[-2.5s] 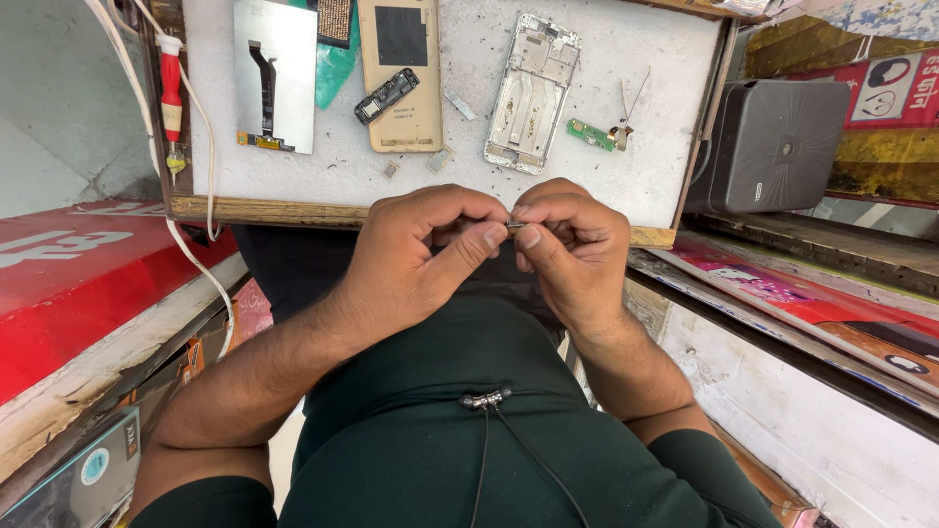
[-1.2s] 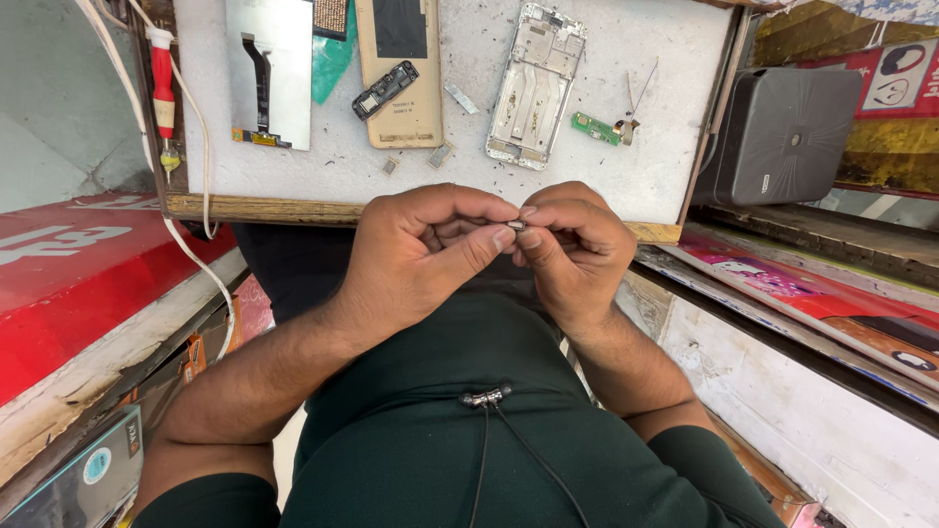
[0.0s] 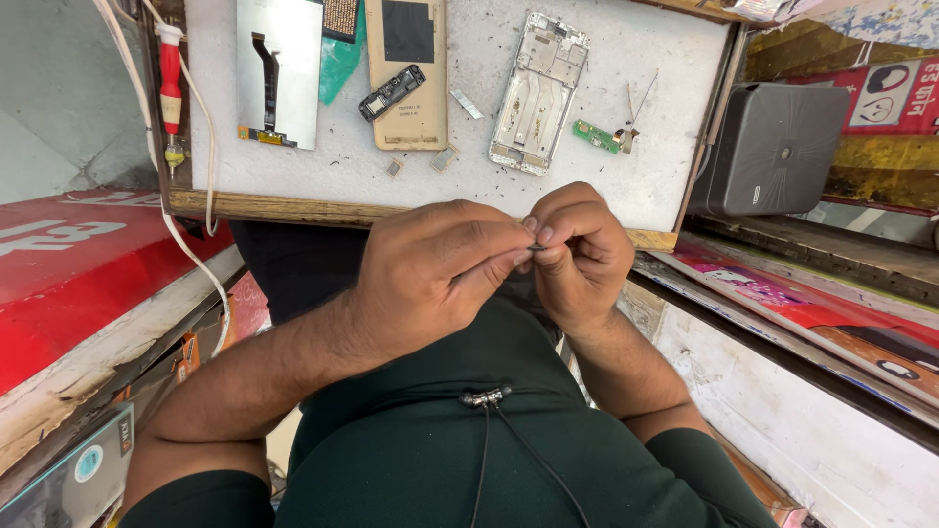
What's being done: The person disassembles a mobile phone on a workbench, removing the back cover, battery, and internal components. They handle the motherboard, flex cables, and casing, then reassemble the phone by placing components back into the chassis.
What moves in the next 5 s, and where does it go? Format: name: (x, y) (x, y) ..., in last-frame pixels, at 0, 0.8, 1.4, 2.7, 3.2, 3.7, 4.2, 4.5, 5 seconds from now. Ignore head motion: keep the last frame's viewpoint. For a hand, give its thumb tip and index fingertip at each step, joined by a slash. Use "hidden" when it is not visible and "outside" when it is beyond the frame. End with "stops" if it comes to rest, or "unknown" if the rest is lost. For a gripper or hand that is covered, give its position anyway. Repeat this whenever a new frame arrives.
tiny thin metal part: (534, 246) (520, 225) (508, 208) hidden hidden hidden hidden hidden hidden
small grey metal shield: (395, 167) (395, 167) (395, 167) (395, 167) (395, 167) (395, 167) (385, 171) (379, 173) (370, 176)
left hand: (528, 256)/(527, 234) (508, 233)/(504, 221) (501, 215)/(502, 194) unknown
right hand: (541, 246)/(545, 236) (522, 225)/(529, 217) (531, 211)/(514, 205) (652, 139)/(645, 139) (671, 136)/(660, 135) (666, 149)/(659, 149) (541, 179)/(553, 141) (478, 180)/(487, 139) (524, 199)/(538, 151)

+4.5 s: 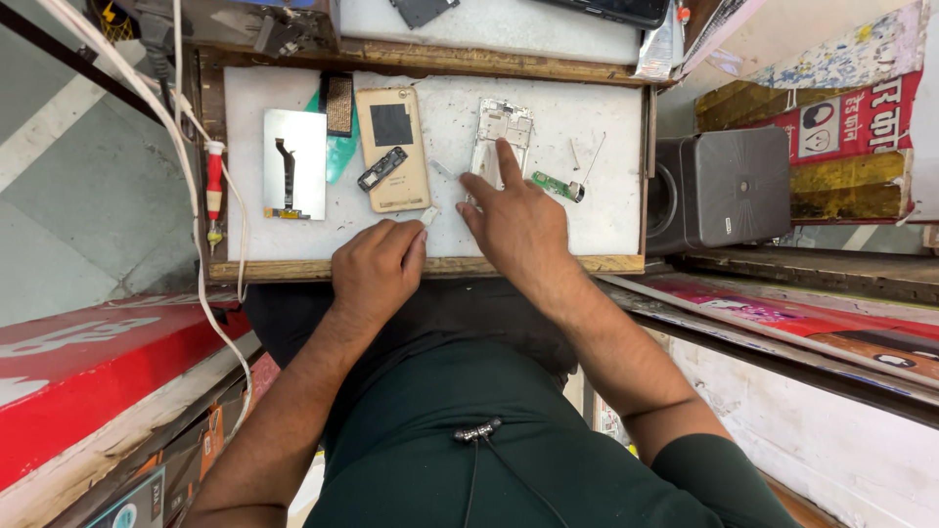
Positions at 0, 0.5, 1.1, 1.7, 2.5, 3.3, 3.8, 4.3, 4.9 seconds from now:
white phone chassis: (502, 148) (505, 156) (508, 155) (521, 143) (512, 142) stops
black speaker module: (381, 167) (381, 167) (381, 167) (392, 158) (408, 134) hidden hidden hidden hidden
silver metal shield plate: (428, 216) (428, 216) (445, 218) (453, 202) stops
small grey metal shield: (383, 223) (376, 228) (407, 216) (435, 206) (435, 206) (435, 206) (435, 206) (435, 206) hidden
left hand: (422, 230)/(418, 221) (378, 239)/(366, 225) (449, 220)/(448, 204) (411, 174)/(396, 144) (429, 144)/(407, 121) (433, 170)/(402, 115) (409, 168)/(390, 113) (428, 186)/(427, 167) (462, 200)/(458, 184)
right hand: (462, 211)/(466, 179) (500, 219)/(504, 178) (551, 183)/(557, 148) (534, 195)/(552, 149) (584, 190)/(573, 183) outside unknown

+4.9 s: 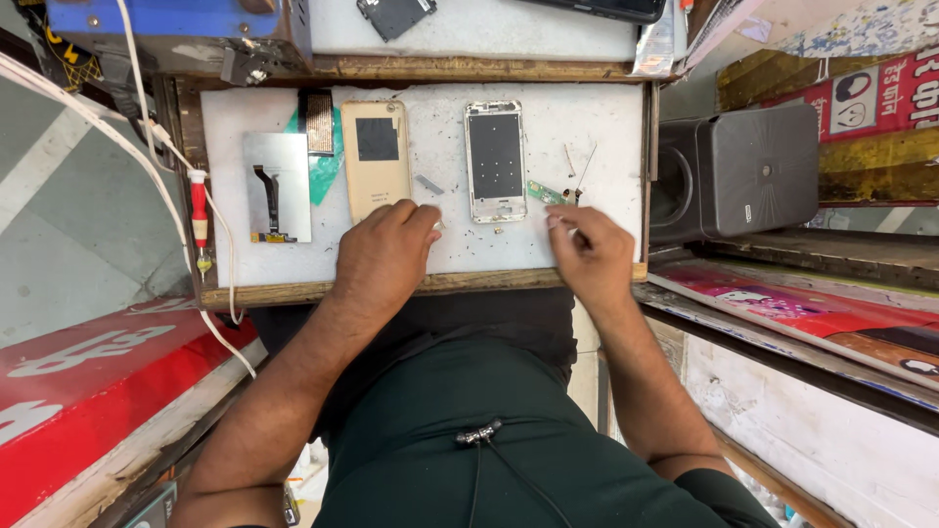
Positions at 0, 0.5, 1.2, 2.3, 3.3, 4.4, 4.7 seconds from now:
silver metal shield plate: (437, 226) (372, 180) (399, 189) (592, 128) (612, 115) (572, 132) (571, 131)
left hand: (436, 236)/(432, 219) (378, 185)/(369, 181) (384, 175)/(391, 174) (319, 139)/(313, 121) (379, 121)/(373, 109) (346, 199)/(353, 188) (363, 189)/(345, 196)
right hand: (551, 218)/(549, 207) (506, 243)/(508, 228) (501, 235)/(505, 227) (597, 127)/(600, 121) (623, 109)/(620, 102) (579, 130)/(583, 125) (579, 128)/(584, 121)

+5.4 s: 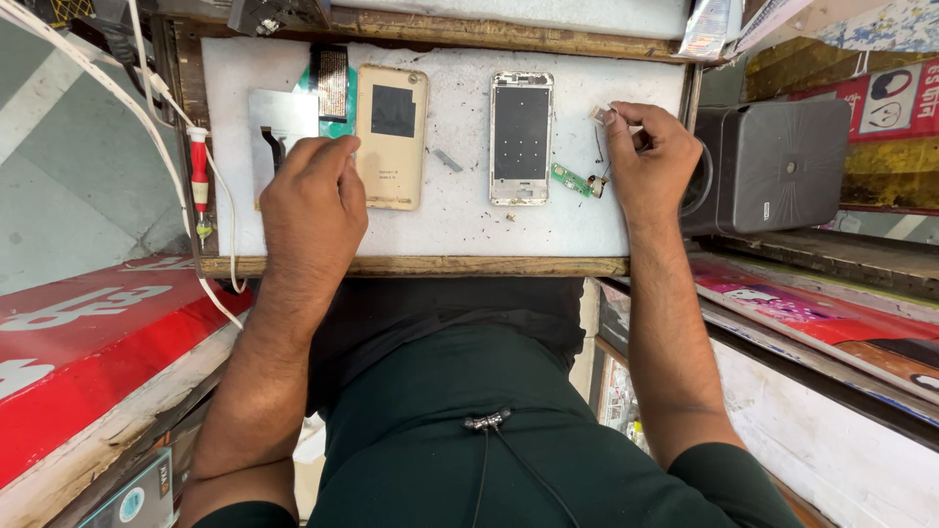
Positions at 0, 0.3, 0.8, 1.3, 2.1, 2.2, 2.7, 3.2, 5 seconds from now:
silver metal shield plate: (602, 114) (598, 114) (589, 124) stops
left hand: (352, 157)/(352, 137) (365, 164)/(372, 129) (367, 177)/(376, 141) (415, 219)/(409, 168) (442, 253)/(451, 232) (443, 251)/(450, 233) (433, 251)/(440, 233) (404, 223)/(390, 191) (394, 254)/(387, 244)
right hand: (610, 114)/(616, 106) (607, 113)/(611, 103) (603, 123)/(602, 112) (531, 193)/(525, 176) outside unknown

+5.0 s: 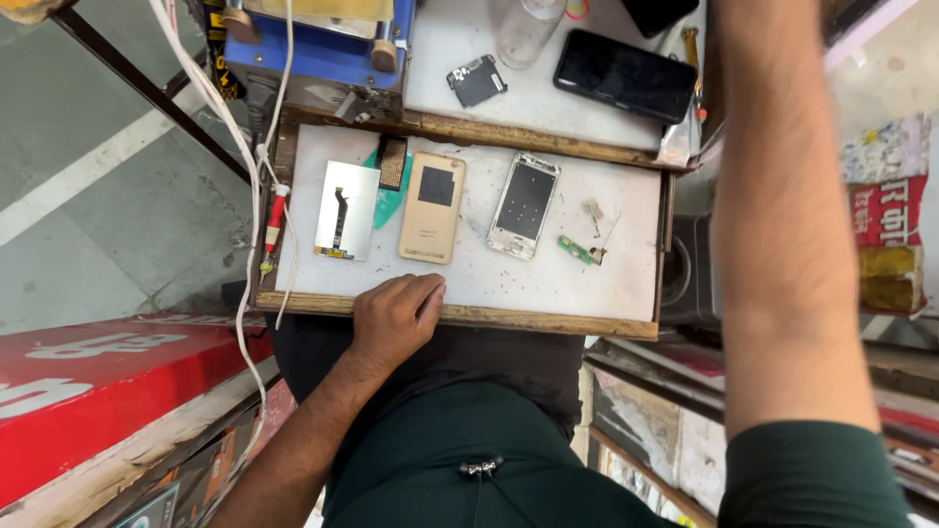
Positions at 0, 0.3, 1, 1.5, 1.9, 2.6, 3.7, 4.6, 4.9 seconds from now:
small green circuit board with wire: (577, 251) (577, 251) (583, 241) (580, 241) (586, 263) (492, 282) (490, 298) (489, 319) (478, 296)
left hand: (440, 288)/(436, 278) (430, 273)/(428, 261) (441, 258)/(425, 222) (427, 259)/(421, 235) (457, 280)/(456, 258) (483, 273)/(483, 256) (512, 294)/(511, 267) (498, 276)/(495, 268) (492, 298)/(498, 271)

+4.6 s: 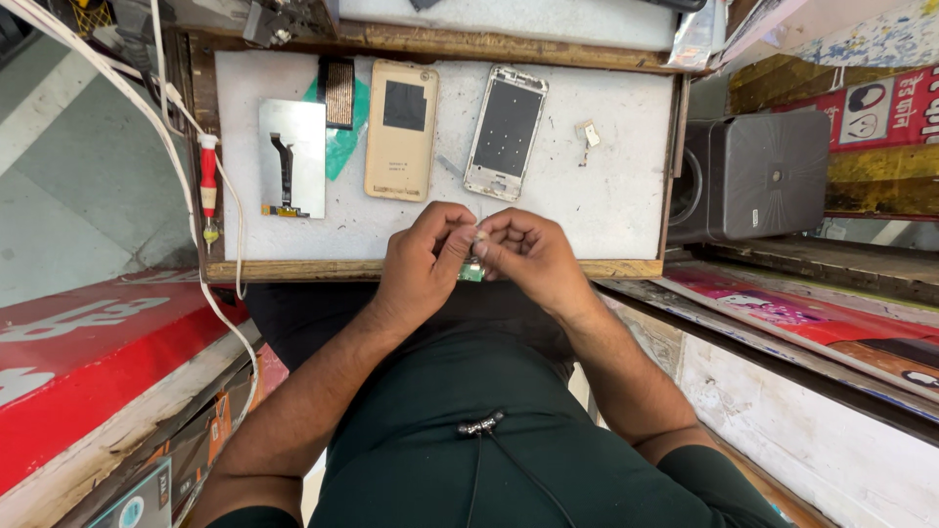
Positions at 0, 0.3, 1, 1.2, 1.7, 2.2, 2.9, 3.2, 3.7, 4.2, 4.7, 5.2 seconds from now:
small green circuit board with wire: (471, 270) (458, 244) (471, 255) (472, 256) (487, 251) (463, 229) (481, 255) (487, 259) (476, 256) (481, 254) (475, 252) (468, 251)
left hand: (471, 228)/(468, 219) (465, 256)/(471, 223) (478, 271)/(476, 220) (478, 271)/(470, 236) (475, 267)/(470, 248) (460, 246)/(449, 229) (457, 260)/(465, 251) (470, 272)/(477, 262) (459, 266)/(470, 261) (468, 268)/(472, 249) (454, 248)/(475, 253) (447, 252)/(468, 253)
right hand: (482, 246)/(478, 232) (502, 229)/(501, 227) (495, 236)/(486, 212) (505, 233)/(503, 210) (529, 212)/(527, 186) (485, 257)/(487, 241) (487, 268)/(490, 232) (485, 266)/(489, 240) (470, 271)/(479, 235) (470, 266)/(485, 243) (480, 252)/(455, 224) (494, 231)/(462, 225)

